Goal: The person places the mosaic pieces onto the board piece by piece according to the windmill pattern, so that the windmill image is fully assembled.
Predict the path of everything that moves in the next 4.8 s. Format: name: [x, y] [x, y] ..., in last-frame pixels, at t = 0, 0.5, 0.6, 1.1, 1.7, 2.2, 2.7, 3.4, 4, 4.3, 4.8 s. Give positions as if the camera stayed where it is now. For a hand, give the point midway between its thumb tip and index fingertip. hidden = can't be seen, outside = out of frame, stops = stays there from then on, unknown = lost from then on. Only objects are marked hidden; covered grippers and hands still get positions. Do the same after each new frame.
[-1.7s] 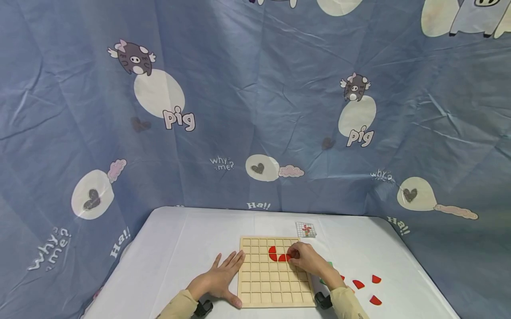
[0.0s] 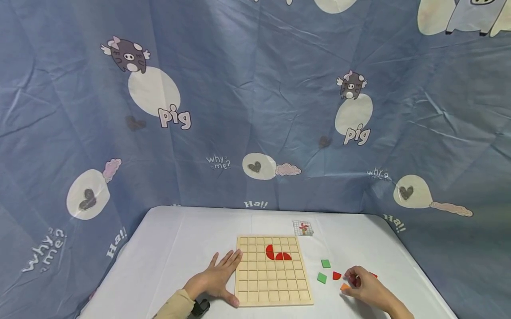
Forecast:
red quarter-circle mosaic piece: [336, 276] [336, 276] [336, 276] [338, 273] [341, 265] [343, 261] [341, 263] [339, 266] [338, 265] [339, 264] [320, 256]
right hand: [338, 283] [329, 278] [329, 278] [331, 275] [334, 268] [334, 265] [335, 265] [336, 269] [333, 268] [334, 267] [314, 258]

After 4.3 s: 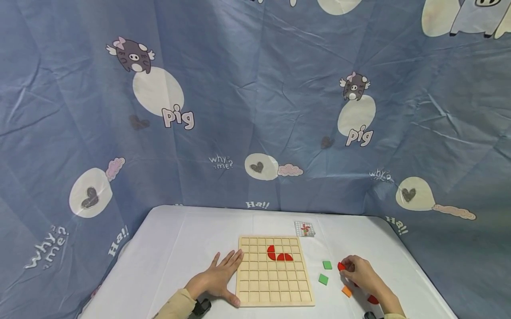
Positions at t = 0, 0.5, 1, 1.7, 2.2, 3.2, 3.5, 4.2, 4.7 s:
red quarter-circle mosaic piece: [341, 266] [322, 257] [289, 262] [265, 267] stops
right hand: [336, 269] [316, 260] [283, 262] [259, 268] [258, 266] [258, 265] [258, 264] [280, 259] [313, 264]

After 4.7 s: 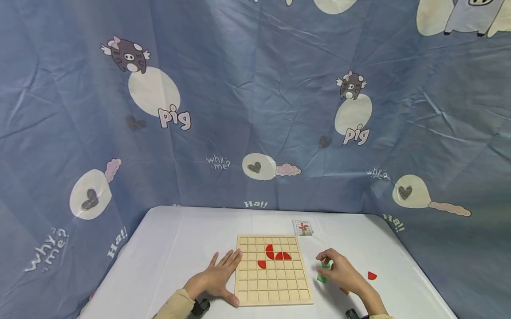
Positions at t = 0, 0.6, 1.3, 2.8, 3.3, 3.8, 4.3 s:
red quarter-circle mosaic piece: [356, 281] [356, 281] [354, 277] [347, 272] [347, 271] [339, 264] [305, 256]
right hand: [311, 264] [350, 274] [345, 277] [342, 273] [340, 272] [331, 265] [298, 258]

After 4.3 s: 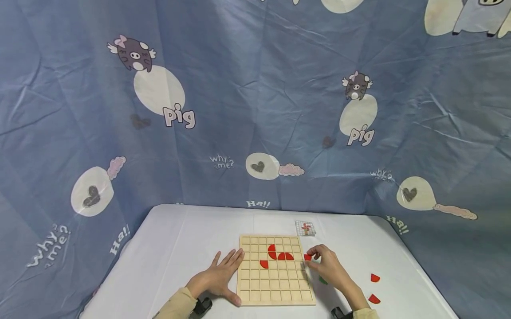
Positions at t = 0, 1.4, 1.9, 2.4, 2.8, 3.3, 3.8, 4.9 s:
red quarter-circle mosaic piece: [307, 257] [272, 263] stops
right hand: [301, 258] [265, 265] [265, 264] [265, 265] [266, 264] [280, 261] [312, 265] [369, 276]

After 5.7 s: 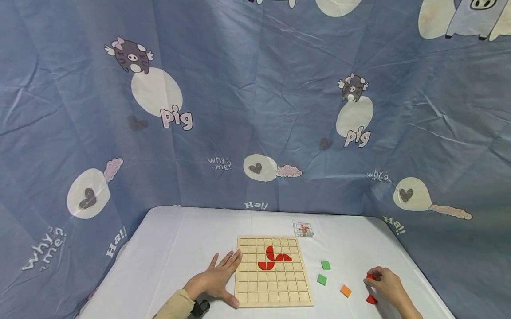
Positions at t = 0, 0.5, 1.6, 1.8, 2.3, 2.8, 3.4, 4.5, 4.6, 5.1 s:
red quarter-circle mosaic piece: [370, 276] [369, 276] [363, 273] [362, 272] [360, 270] [344, 263] [304, 262] [278, 266] stops
right hand: [361, 279] [360, 277] [357, 275] [355, 274] [353, 272] [336, 264] [296, 262] [271, 269] stops

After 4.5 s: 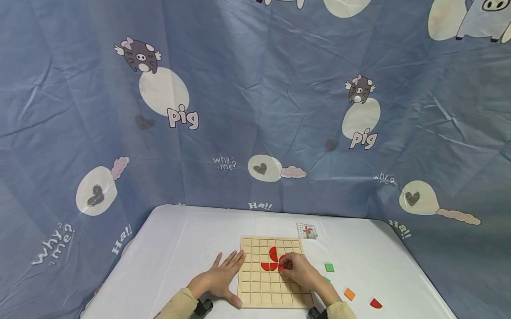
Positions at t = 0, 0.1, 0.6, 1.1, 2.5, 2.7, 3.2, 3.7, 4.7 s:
red quarter-circle mosaic piece: [375, 304] [375, 304] [375, 304] [375, 304] [375, 304] [375, 304] [375, 304] [374, 302] [363, 284]
right hand: [275, 269] [275, 269] [276, 268] [276, 268] [313, 271] [327, 276] [357, 286] [365, 301] [355, 285]

